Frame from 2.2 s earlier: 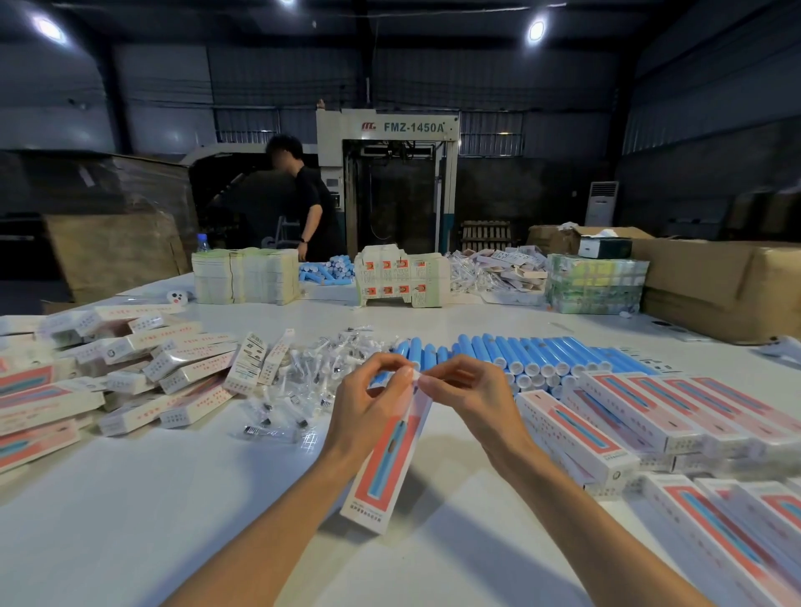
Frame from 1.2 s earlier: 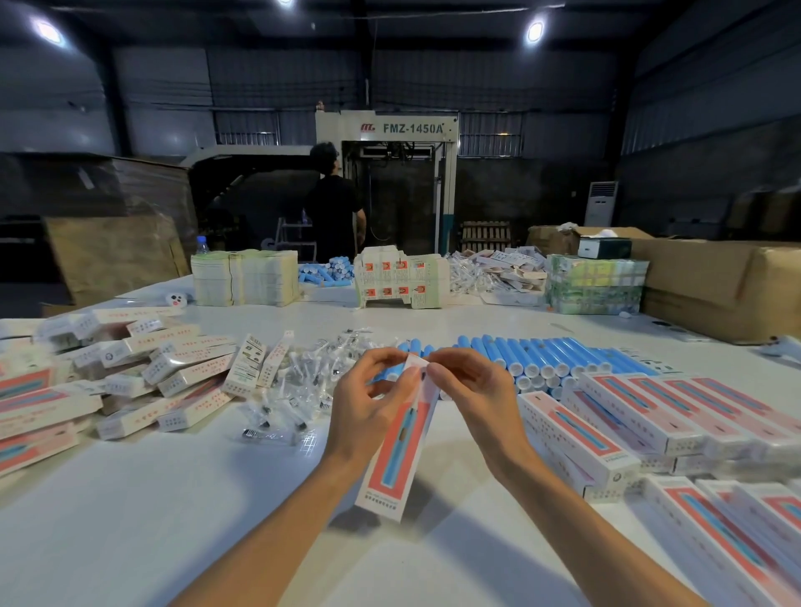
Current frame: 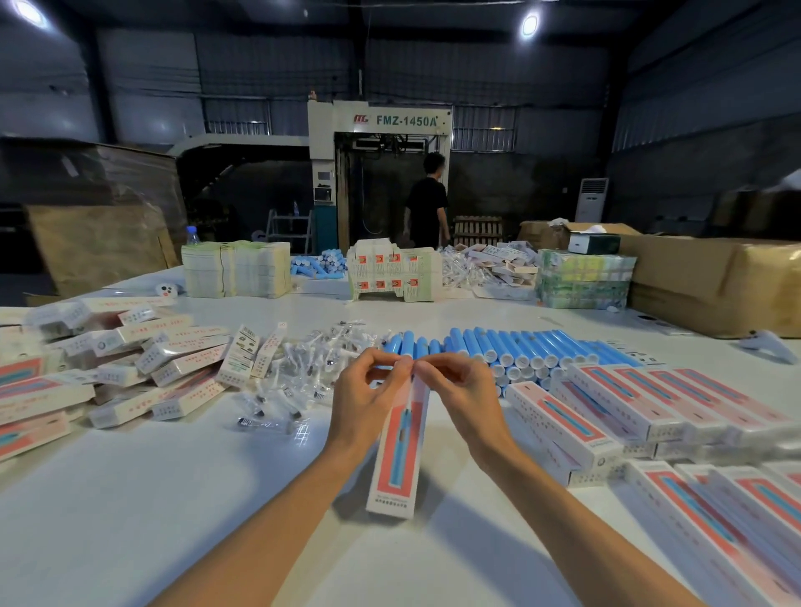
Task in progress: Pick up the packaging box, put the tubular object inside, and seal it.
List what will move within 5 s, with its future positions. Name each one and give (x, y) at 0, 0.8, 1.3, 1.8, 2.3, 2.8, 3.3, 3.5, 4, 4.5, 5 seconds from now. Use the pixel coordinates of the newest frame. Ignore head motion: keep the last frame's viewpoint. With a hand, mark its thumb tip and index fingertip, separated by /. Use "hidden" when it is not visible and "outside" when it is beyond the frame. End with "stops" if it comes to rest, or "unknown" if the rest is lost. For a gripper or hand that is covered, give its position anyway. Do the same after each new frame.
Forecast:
white and pink packaging box: (400, 441) (666, 402) outside hidden hidden hidden hidden hidden hidden hidden hidden
white and pink packaging box: (239, 355) (239, 355) (239, 355) (239, 355) (253, 348) (262, 343) (345, 340) (382, 367) (369, 380) (362, 386) (376, 391)
blue tubular handle: hidden hidden hidden hidden hidden hidden hidden hidden (470, 352) (449, 320) (423, 280)
left hand: (406, 358)/(401, 367) (446, 409)/(456, 415) (449, 434)/(460, 437) (410, 405)/(424, 397) (235, 348)/(222, 340) (246, 352)/(228, 338) (336, 349)/(341, 340) (382, 366)/(379, 364) (385, 379)/(387, 372) (387, 382)/(382, 363) (400, 388)/(395, 367)
right hand: (416, 363)/(411, 365) (660, 440)/(662, 395) outside (449, 379)/(436, 367) (408, 412)/(393, 406) (405, 412)/(389, 406) (407, 408)/(390, 404) (436, 371)/(428, 366) (456, 342)/(459, 337) (451, 326)/(462, 293) (417, 286)/(457, 226)

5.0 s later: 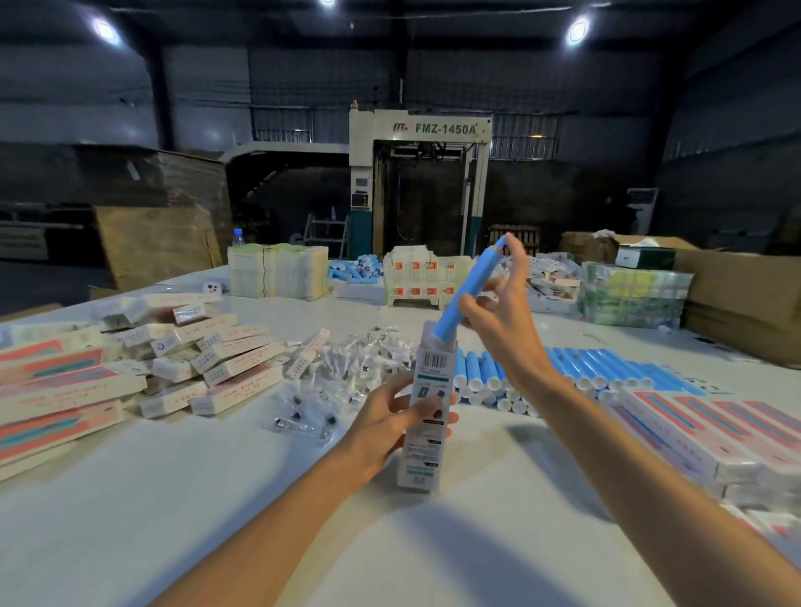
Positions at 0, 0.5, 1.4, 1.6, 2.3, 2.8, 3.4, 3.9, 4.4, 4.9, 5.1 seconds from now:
white and pink packaging box: (427, 408) (428, 412) (368, 391) (378, 391) (428, 405) (426, 407) (444, 410) (469, 416) (465, 426) (465, 430) (459, 430)
blue tubular handle: (468, 290) (450, 311) hidden hidden hidden hidden hidden hidden hidden hidden hidden
brush head in clear wrapper: hidden hidden hidden (397, 401) (449, 306) hidden hidden hidden hidden hidden hidden
left hand: (439, 401)/(433, 378) (444, 399)/(439, 378) (371, 370)/(372, 357) (375, 365)/(381, 356) (428, 390)/(427, 376) (425, 384)/(426, 373) (438, 386)/(418, 337) (466, 386)/(449, 346) (460, 396)/(455, 356) (464, 394)/(459, 355) (459, 391)/(452, 354)
right hand: (461, 297)/(507, 236) (441, 328)/(466, 256) (387, 413)/(386, 412) (408, 407)/(399, 413) (463, 285)/(466, 271) (430, 346)/(426, 340) (448, 372)/(455, 337) (471, 372)/(467, 357) (484, 352)/(477, 348) (493, 357)/(481, 352) (479, 349)/(470, 353)

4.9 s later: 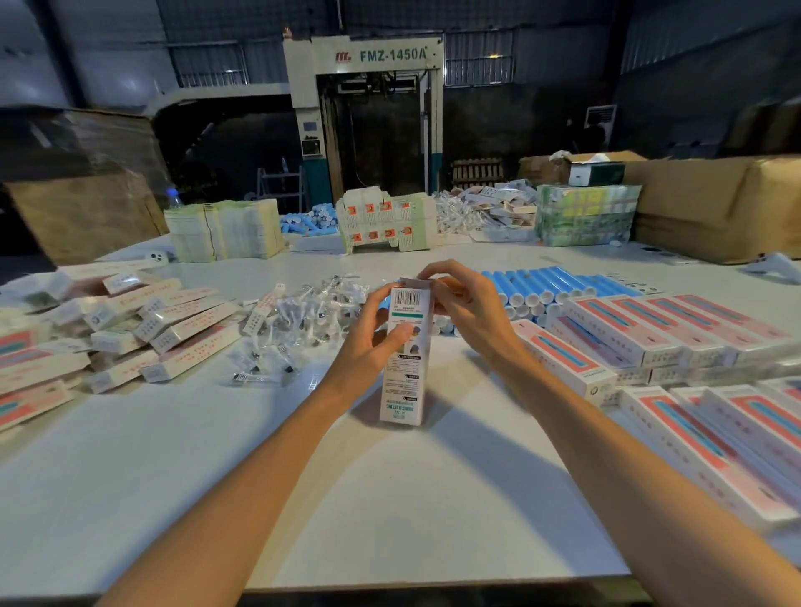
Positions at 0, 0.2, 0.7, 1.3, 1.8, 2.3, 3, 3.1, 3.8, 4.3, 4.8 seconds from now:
white and pink packaging box: (407, 354) (400, 355) (390, 355) (387, 355) (385, 356) (379, 354) (421, 336) (455, 344) outside outside hidden
left hand: (410, 323)/(402, 287) (405, 321)/(396, 287) (422, 350)/(396, 285) (415, 347)/(393, 276) (412, 348)/(391, 282) (419, 335)/(379, 274) (417, 329)/(388, 277) (441, 337)/(405, 276) (435, 377)/(455, 370) (427, 367)/(444, 365) (324, 352)/(340, 347)
right hand: (436, 284)/(424, 280) (420, 277)/(413, 282) (417, 288)/(410, 284) (417, 296)/(401, 288) (408, 301)/(408, 292) (407, 303)/(402, 290) (427, 318)/(414, 323) (457, 324)/(449, 323) outside (556, 304)/(551, 311) (386, 346)/(380, 351)

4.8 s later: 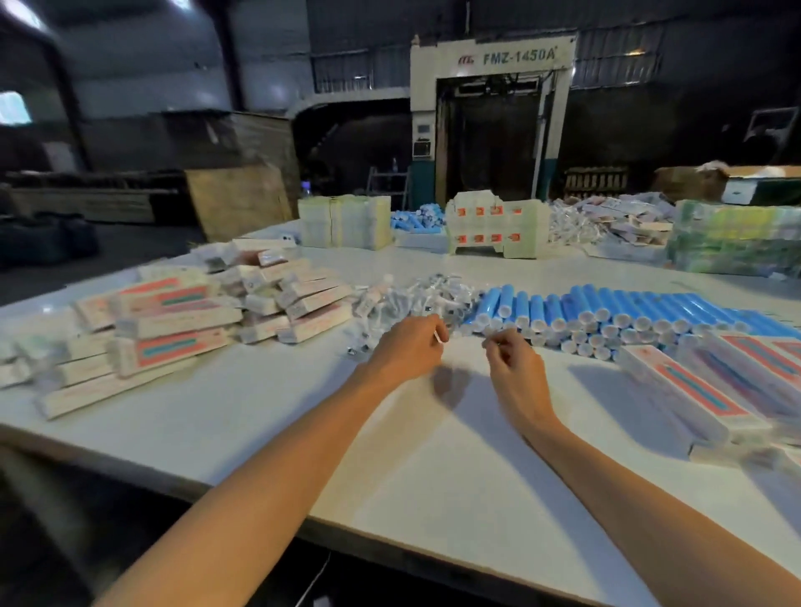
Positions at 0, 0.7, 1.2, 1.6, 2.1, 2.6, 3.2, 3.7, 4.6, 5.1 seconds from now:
white and pink packaging box: (318, 300) (326, 294) (318, 292) (346, 269) (462, 326) (467, 333) (477, 339) (478, 342) (415, 319) (430, 328)
blue tubular handle: hidden hidden hidden hidden hidden (591, 309) (563, 239) (511, 240) hidden hidden
left hand: (430, 343)/(443, 341) (325, 304)/(322, 291) (332, 319)/(324, 285) (353, 277)/(336, 275) (458, 311)/(461, 314) (474, 329)/(470, 315) (486, 335)/(482, 317) (491, 335)/(486, 315) (412, 309)/(412, 296) (431, 313)/(433, 300)
right hand: (491, 347)/(485, 351) (471, 359)/(460, 359) (461, 360)/(452, 365) (459, 362)/(449, 366) (544, 298)/(542, 298) (578, 310)/(578, 301) (558, 253)/(552, 243) (498, 250)/(534, 178) (402, 336)/(397, 331) (428, 341)/(425, 344)

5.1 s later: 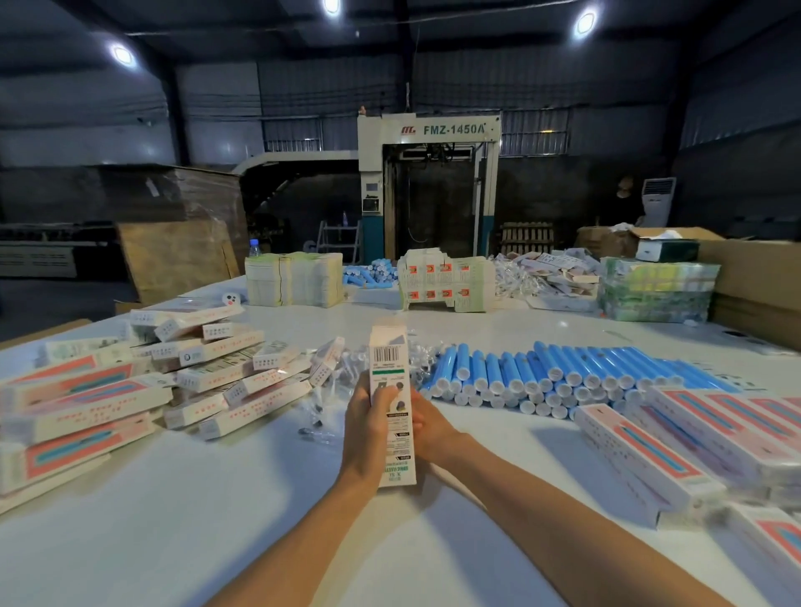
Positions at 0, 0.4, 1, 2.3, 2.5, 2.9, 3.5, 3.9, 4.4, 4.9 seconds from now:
white and pink packaging box: (393, 408) (435, 418) (440, 424) (447, 443) (446, 445) (438, 447) (427, 441) (428, 441) (426, 442) (432, 428)
brush head in clear wrapper: hidden (495, 334) (439, 330) hidden hidden hidden hidden hidden hidden hidden
left hand: (393, 387)/(394, 371) (445, 405)/(432, 386) (452, 413)/(443, 386) (467, 417)/(450, 366) (466, 420)/(450, 365) (453, 420)/(442, 369) (453, 433)/(436, 362) (453, 434)/(435, 356) (453, 432)/(436, 364) (433, 391)/(411, 359)
right hand: (390, 414)/(386, 417) (492, 338)/(494, 332) (432, 343)/(437, 318) (467, 353)/(470, 358) (465, 358)/(468, 356) (473, 369)/(453, 364) (459, 362)/(451, 359) (458, 366)/(448, 367) (453, 389)/(442, 365) (434, 399)/(422, 382)

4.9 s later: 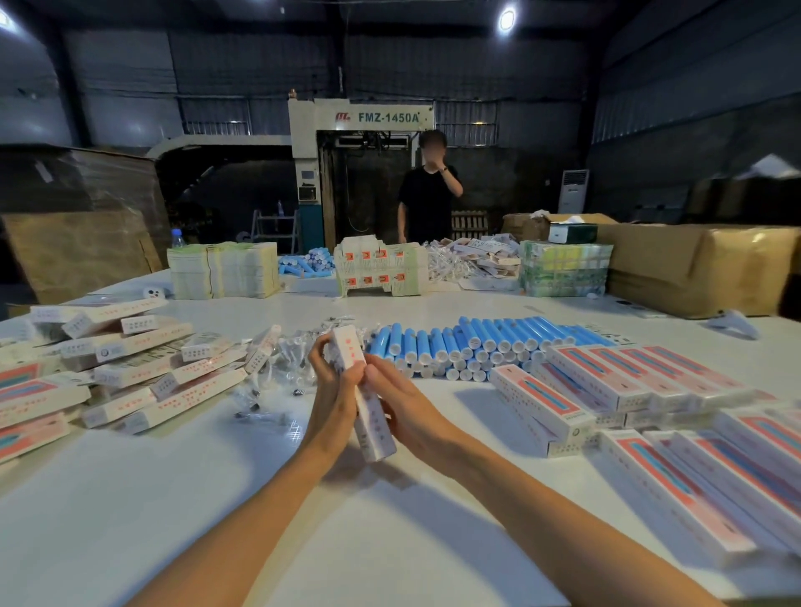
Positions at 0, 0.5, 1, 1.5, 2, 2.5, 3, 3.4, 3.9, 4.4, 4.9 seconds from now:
white and pink packaging box: (362, 394) (519, 344) (574, 375) stops
white and pink packaging box: (184, 399) (184, 399) (184, 399) (184, 399) (184, 399) (214, 393) (264, 335) (343, 362) (351, 366) (359, 373) (364, 377)
blue tubular handle: hidden hidden hidden hidden hidden hidden hidden hidden (473, 336) (455, 328) (390, 274)
left hand: (361, 361)/(341, 335) (385, 382)/(389, 369) (386, 402)/(402, 397) (379, 403)/(392, 397) (251, 372)/(242, 352) (215, 407)/(192, 381) (260, 338)/(243, 324) (329, 356)/(340, 355) (357, 363)/(355, 361) (371, 377)/(368, 364) (376, 376)/(372, 360)
right hand: (361, 368)/(352, 355) (501, 346)/(507, 343) (543, 369)/(563, 356) (406, 369)/(401, 375) (385, 398)/(372, 396) (383, 397)/(370, 397) (379, 398)/(368, 400) (437, 331)/(438, 326) (467, 338)/(468, 326) (462, 334)/(465, 326) (376, 281)/(404, 247)

